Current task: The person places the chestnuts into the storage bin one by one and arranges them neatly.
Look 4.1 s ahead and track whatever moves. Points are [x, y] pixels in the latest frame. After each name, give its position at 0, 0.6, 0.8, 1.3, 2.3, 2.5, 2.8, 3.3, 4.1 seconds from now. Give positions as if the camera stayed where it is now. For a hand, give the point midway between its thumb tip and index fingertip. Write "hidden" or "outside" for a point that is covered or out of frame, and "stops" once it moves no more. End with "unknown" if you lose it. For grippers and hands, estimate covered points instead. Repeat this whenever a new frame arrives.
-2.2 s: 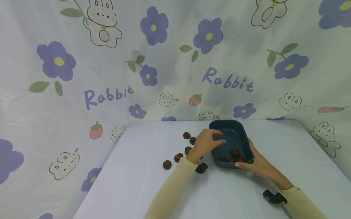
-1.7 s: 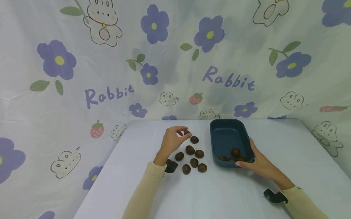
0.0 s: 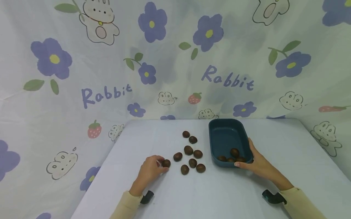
brown chestnut: [166, 163] [167, 162] [169, 160] [180, 154] [213, 144] [219, 145] [224, 146] [226, 149] [229, 152]
left hand: [160, 166] [162, 165] [165, 163] [176, 157] [209, 146] [214, 147] [219, 148] [221, 151] [224, 153]

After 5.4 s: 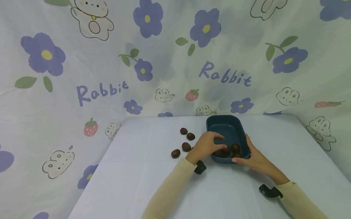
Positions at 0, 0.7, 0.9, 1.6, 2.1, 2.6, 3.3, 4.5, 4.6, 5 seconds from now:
brown chestnut: [186, 147] [186, 147] [186, 147] [186, 147] [186, 146] [186, 145] [191, 140] [213, 139] [215, 139] [217, 141]
left hand: [220, 143] [184, 139] [182, 142] [180, 148] [180, 149] [180, 148] [185, 142] [207, 140] [209, 141] [211, 143]

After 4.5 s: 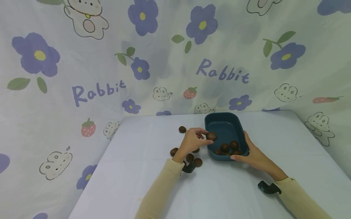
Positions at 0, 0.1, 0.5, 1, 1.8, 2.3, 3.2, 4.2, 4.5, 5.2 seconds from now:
brown chestnut: [211, 137] [213, 137] [215, 139] [217, 142] [216, 144] stops
left hand: [206, 138] [207, 139] [209, 141] [210, 143] [211, 146] [210, 140] [174, 118] [176, 129] [177, 131] [176, 132]

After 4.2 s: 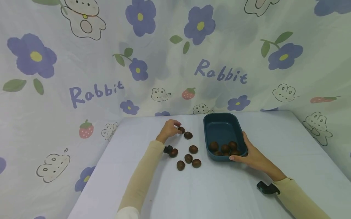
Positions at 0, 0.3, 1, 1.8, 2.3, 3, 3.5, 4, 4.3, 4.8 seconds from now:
brown chestnut: [181, 130] [182, 130] [180, 130] [185, 124] [195, 123] [211, 129] [218, 133] [221, 138] [222, 139] [223, 140]
left hand: [175, 129] [176, 131] [174, 133] [178, 126] [189, 125] [207, 131] [213, 135] [216, 138] [217, 139] [218, 141]

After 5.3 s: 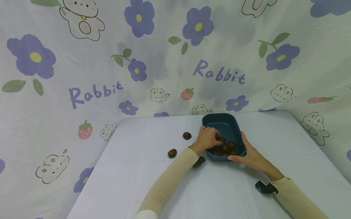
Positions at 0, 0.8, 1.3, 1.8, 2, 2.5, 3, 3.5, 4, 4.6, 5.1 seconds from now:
brown chestnut: [172, 153] [172, 153] [172, 153] [172, 153] [173, 154] [173, 153] [173, 146] [181, 140] [192, 133] [205, 130] [211, 133]
left hand: [216, 141] [203, 128] [173, 129] [165, 145] [166, 151] [167, 155] [167, 149] [176, 142] [186, 136] [200, 132] [206, 134]

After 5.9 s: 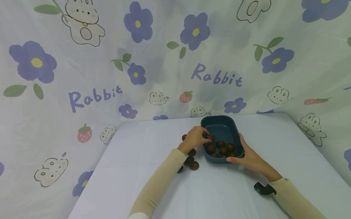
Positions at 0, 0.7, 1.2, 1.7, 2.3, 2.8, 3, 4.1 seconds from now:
left hand: [205, 139] [205, 140] [207, 142] [207, 142] [190, 129] [177, 128] [175, 129] [179, 139]

